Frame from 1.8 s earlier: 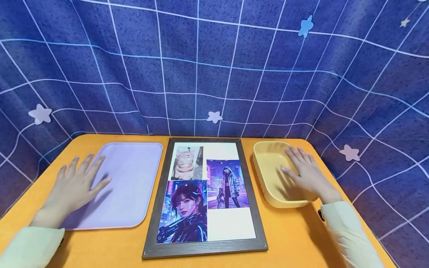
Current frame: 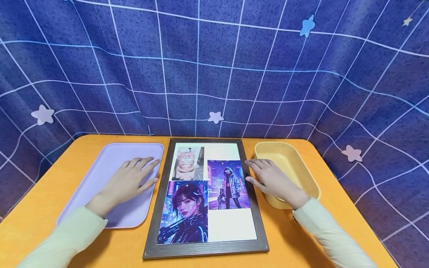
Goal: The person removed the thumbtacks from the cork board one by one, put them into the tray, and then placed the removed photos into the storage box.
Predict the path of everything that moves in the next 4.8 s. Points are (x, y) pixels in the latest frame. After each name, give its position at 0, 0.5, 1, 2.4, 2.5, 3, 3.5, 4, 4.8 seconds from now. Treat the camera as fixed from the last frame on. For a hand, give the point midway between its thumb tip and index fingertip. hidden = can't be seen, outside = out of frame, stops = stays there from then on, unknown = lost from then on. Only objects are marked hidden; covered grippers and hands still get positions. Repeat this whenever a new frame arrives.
left hand: (153, 170) (167, 171) (180, 172) (214, 170) (215, 169) (218, 164) stops
right hand: (242, 169) (233, 175) (229, 182) (226, 190) stops

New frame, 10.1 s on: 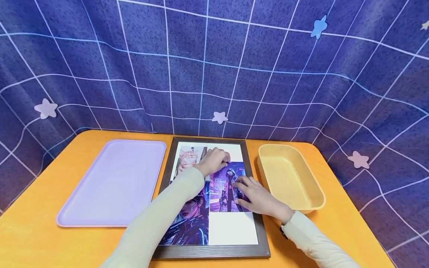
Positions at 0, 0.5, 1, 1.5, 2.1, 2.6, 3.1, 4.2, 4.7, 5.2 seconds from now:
small thumbtack: hidden hidden hidden hidden (225, 161) (217, 159) (202, 155) (153, 157) (147, 160) (146, 162)
left hand: (224, 163) (223, 163) (223, 164) (223, 163) (222, 163) (215, 161) (199, 157) (150, 155) (144, 159) (143, 161)

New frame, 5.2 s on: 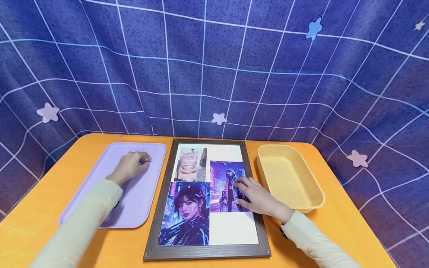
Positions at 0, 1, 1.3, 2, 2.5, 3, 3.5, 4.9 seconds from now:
left hand: (144, 162) (152, 156) (161, 157) (184, 161) (200, 165) (209, 164) stops

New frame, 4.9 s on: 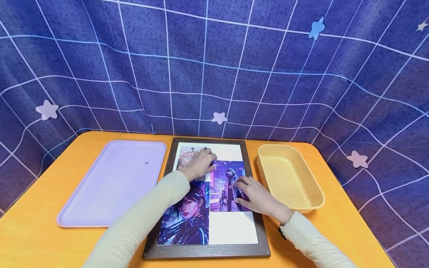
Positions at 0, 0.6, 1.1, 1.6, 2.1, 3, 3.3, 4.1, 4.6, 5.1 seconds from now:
left hand: (211, 164) (211, 164) (212, 164) (212, 164) (212, 162) (212, 161) (212, 161) (213, 159) (214, 156) (215, 151)
right hand: (229, 193) (237, 180) (252, 170) (270, 165) (287, 164) (308, 168) stops

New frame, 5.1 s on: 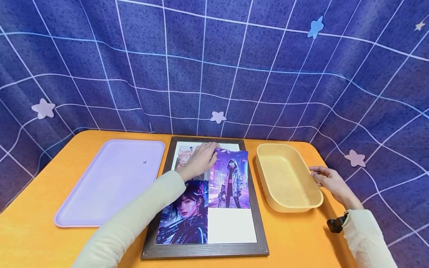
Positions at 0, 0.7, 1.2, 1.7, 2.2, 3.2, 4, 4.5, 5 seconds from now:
purple photo of a hooded figure: (229, 179) (230, 169) (231, 163) (234, 154) (247, 151) (277, 158) (282, 171) (278, 179) (279, 180)
left hand: (214, 151) (215, 141) (216, 136) (219, 127) (231, 123) (256, 130) (258, 144) (259, 151) (262, 153)

